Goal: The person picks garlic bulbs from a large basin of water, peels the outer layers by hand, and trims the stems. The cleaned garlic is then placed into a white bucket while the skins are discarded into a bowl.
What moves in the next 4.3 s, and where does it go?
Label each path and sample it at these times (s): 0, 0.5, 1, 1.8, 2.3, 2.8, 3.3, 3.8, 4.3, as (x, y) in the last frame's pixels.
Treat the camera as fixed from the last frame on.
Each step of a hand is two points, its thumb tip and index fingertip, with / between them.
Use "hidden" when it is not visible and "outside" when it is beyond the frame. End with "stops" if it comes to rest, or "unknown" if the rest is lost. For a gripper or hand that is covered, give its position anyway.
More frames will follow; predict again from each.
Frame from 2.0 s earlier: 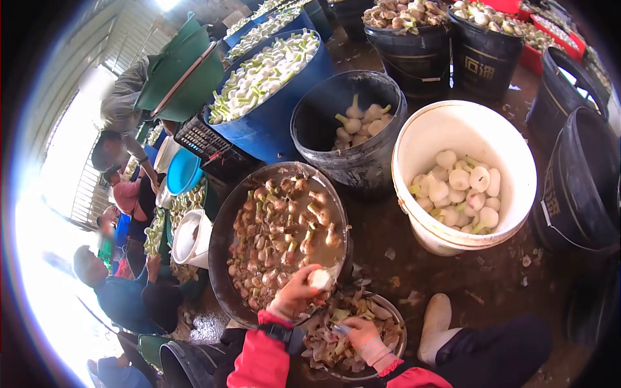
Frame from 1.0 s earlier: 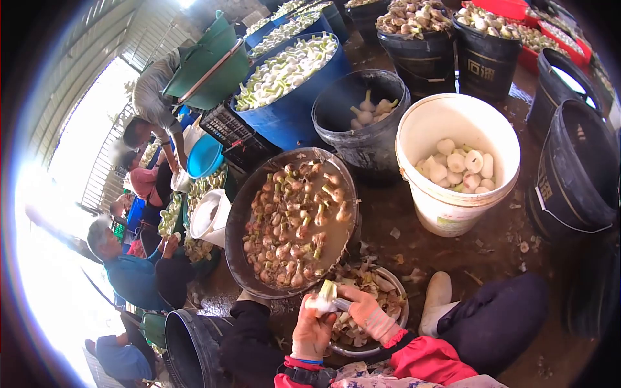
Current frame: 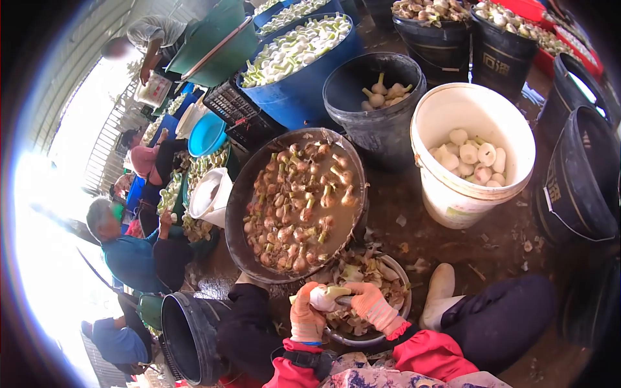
small knife: (343, 300) hidden hidden (348, 282) (358, 280) (356, 286) (355, 290) (355, 287) (342, 301)
garlic bulb: (322, 298) (290, 314) (314, 187) hidden hidden hidden hidden hidden hidden
garlic bulb: hidden hidden hidden (325, 243) (340, 282) (339, 291) (335, 293) (336, 292) (326, 299)
left hand: (302, 290)/(311, 285) (264, 309)/(283, 303) (282, 186)/(309, 182) (322, 225)/(322, 220) (349, 296)/(329, 273) (327, 298)/(338, 286) (314, 290)/(334, 285) (336, 299)/(319, 277) (321, 300)/(309, 279)
right hand: (342, 300)/(338, 296) (382, 285)/(378, 277) (349, 311)/(346, 303) (348, 283)/(347, 269) (359, 279)/(360, 256) (356, 282)/(353, 263) (356, 289)/(349, 264) (353, 284)/(348, 271) (337, 296)/(334, 292)

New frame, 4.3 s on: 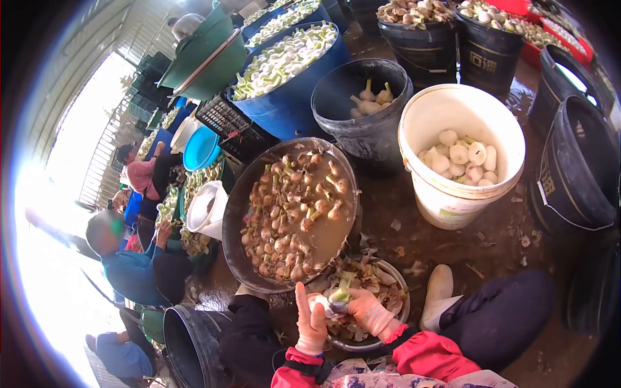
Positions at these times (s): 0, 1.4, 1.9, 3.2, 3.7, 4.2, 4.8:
small knife: (339, 307) hidden (338, 306) (344, 302) (338, 293) (334, 285) (352, 284)
garlic bulb: (322, 306) (312, 332) (326, 315) (307, 310) (318, 264) (430, 145) (430, 145)
left hand: (317, 307)/(305, 287) (284, 320)/(309, 316) (306, 309)/(314, 306) (291, 318)/(288, 307) (297, 261)/(308, 254) (344, 208)/(343, 207) (340, 296)/(334, 273)
right hand: (333, 303)/(330, 299) (368, 284)/(364, 283) (341, 305)/(333, 292) (337, 296)/(330, 280) (347, 325)/(332, 322) (341, 295)/(333, 288) (352, 280)/(351, 262)

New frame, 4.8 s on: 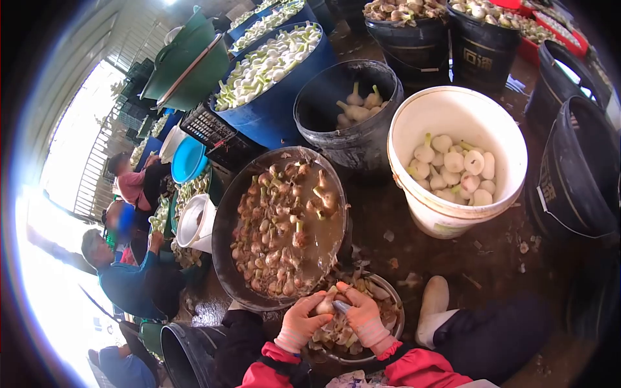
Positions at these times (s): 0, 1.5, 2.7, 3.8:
small knife: (342, 307) (333, 329) (337, 325) (348, 302)
garlic bulb: (325, 307) (309, 331) (314, 275) hidden
left hand: (330, 319)/(323, 295) (295, 323)/(305, 319) (298, 264)/(304, 260) (321, 266)/(323, 267)
right hand: (342, 303)/(340, 284) (333, 327)/(323, 322) (340, 327)/(331, 319) (342, 300)/(346, 278)

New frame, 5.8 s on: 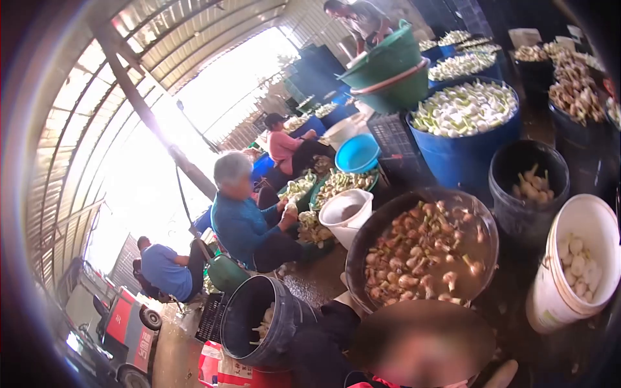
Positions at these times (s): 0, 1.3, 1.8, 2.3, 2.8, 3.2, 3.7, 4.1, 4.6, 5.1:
small knife: hidden (430, 366) (426, 361) (423, 357) (445, 345) (443, 349) (440, 354) (428, 359) hidden hidden
garlic bulb: hidden (407, 357) (413, 329) (590, 251) hidden hidden hidden hidden hidden hidden
garlic bulb: hidden (478, 274) (478, 274) (467, 285) (457, 294) (430, 347) (423, 352) (416, 350) (419, 346) (387, 348)
left hand: (422, 340)/(424, 334) (382, 334)/(406, 340) (393, 314)/(405, 315) (485, 261)/(482, 253) (464, 296)/(465, 288) (434, 351)/(436, 333) (418, 345)/(419, 332) (415, 337)/(420, 332) (426, 354)/(415, 331) (380, 332)/(392, 332)
right hand: (431, 356)/(433, 353) (440, 363)/(441, 338) (431, 369)/(428, 359) (423, 356)/(422, 349) (447, 343)/(443, 339) (444, 344)/(447, 333) (439, 353)/(438, 343) (428, 359)/(425, 352) (422, 360)/(422, 352) (431, 366)/(433, 353)

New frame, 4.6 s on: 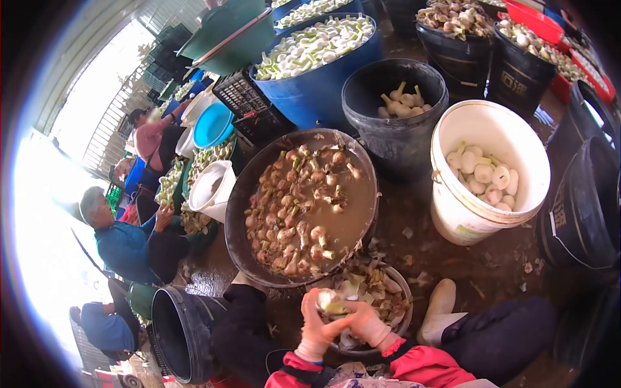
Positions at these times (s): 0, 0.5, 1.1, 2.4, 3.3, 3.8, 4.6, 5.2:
garlic bulb: (327, 303) (290, 319) (312, 317) (308, 279) (486, 146) stops
garlic bulb: hidden hidden hidden hidden (330, 238) (348, 295) (361, 323) (336, 314)
left hand: (333, 313)/(312, 291) (268, 309)/(286, 302) (302, 312)/(311, 308) (309, 280)/(314, 272) (327, 255)/(325, 248) (352, 307)/(340, 279) (336, 312)/(336, 291) (317, 312)/(328, 298)
right hand: (335, 318)/(332, 309) (351, 319)/(346, 305) (346, 315)/(336, 295) (356, 335)/(345, 331) (352, 293)/(347, 288) (353, 293)/(349, 276) (355, 297)/(350, 281) (344, 303)/(338, 298)

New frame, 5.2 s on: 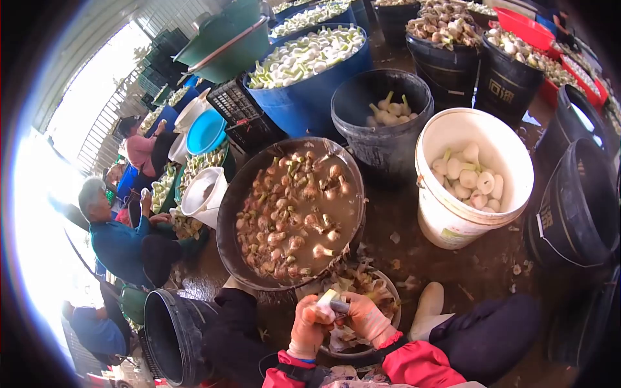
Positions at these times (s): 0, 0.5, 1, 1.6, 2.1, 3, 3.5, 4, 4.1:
small knife: (340, 307) (328, 319) (349, 305) (332, 314) hidden hidden (353, 286) (352, 300) (351, 301)
garlic bulb: (323, 309) (316, 304) (322, 337) (313, 323) (296, 314) (466, 149) stops
garlic bulb: hidden hidden hidden hidden hidden hidden (324, 257) (340, 305) (334, 306)
left hand: (306, 312)/(316, 299) (307, 302)/(304, 294) (305, 341)/(311, 318) (314, 325)/(297, 303) (268, 302)/(283, 301) (327, 208)/(340, 204) (329, 268)/(330, 249) (347, 310)/(335, 292) (335, 308)/(327, 291)
right hand: (332, 303)/(326, 298) (328, 318)/(323, 309) (350, 304)/(347, 296) (330, 317)/(323, 297) (338, 313)/(327, 299) (343, 307)/(332, 298) (350, 286)/(349, 269) (350, 299)/(349, 279) (352, 302)/(343, 283)

